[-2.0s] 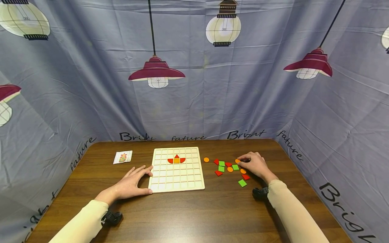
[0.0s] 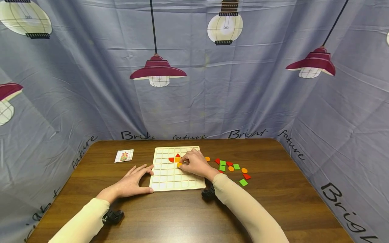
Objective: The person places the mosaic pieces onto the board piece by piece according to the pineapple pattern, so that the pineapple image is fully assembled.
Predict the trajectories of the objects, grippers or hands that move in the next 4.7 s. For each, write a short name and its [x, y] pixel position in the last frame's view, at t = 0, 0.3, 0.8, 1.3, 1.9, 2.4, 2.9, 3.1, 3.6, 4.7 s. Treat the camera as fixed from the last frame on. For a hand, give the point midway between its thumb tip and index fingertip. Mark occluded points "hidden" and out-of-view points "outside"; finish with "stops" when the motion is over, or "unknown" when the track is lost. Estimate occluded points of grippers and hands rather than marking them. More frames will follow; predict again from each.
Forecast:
right hand: [183, 167] [182, 167] [181, 166] [193, 159] [217, 156] [242, 163] [249, 176] [249, 177] [255, 177] [254, 178]

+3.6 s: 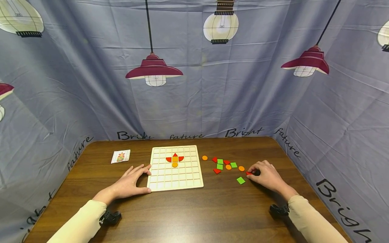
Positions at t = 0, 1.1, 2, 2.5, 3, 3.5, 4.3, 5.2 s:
red quarter-circle mosaic piece: [249, 173] [249, 174] [250, 174] [251, 176] [250, 176] [249, 173] [190, 163] [182, 164]
right hand: [252, 175] [251, 176] [251, 176] [254, 177] [255, 177] [252, 175] [194, 164] [186, 165]

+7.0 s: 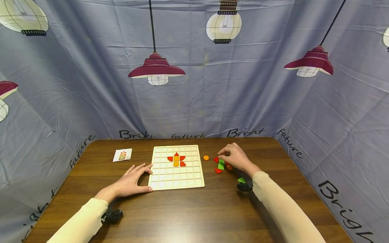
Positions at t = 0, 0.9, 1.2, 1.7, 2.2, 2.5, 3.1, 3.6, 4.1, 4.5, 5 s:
red quarter-circle mosaic piece: [216, 160] [215, 159] [213, 159] [213, 160] [212, 160] [212, 160] [194, 157] [173, 164] stops
right hand: [222, 157] [219, 161] [216, 161] [217, 162] [217, 162] [217, 162] [200, 159] [179, 164] stops

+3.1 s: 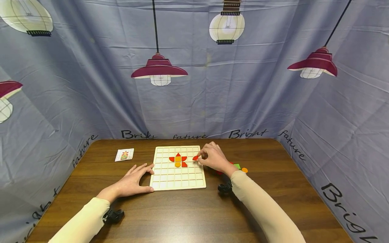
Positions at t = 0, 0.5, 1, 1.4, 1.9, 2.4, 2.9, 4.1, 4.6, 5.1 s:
red quarter-circle mosaic piece: [196, 158] [174, 164] stops
right hand: [201, 159] [180, 165] [178, 165] [177, 165] [178, 164] [198, 157] [222, 159] [242, 167] stops

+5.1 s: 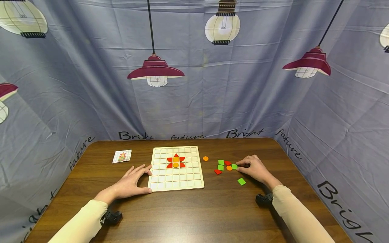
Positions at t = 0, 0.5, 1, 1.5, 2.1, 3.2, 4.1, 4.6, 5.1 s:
green square mosaic piece: [235, 166] [235, 166] [236, 165] [217, 159] [182, 167] [176, 171] stops
right hand: [241, 168] [241, 168] [242, 167] [223, 160] [188, 169] [181, 172] [213, 157] [228, 161] [234, 169]

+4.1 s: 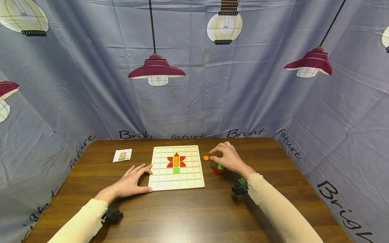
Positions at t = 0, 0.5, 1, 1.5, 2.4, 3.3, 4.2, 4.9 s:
orange round mosaic piece: [229, 167] [229, 167] [229, 168] [229, 168] [229, 170] [211, 163] [184, 170] [183, 170]
right hand: [214, 156] [229, 160] [234, 169] [233, 170] [232, 170] [215, 165] [188, 171] [190, 169]

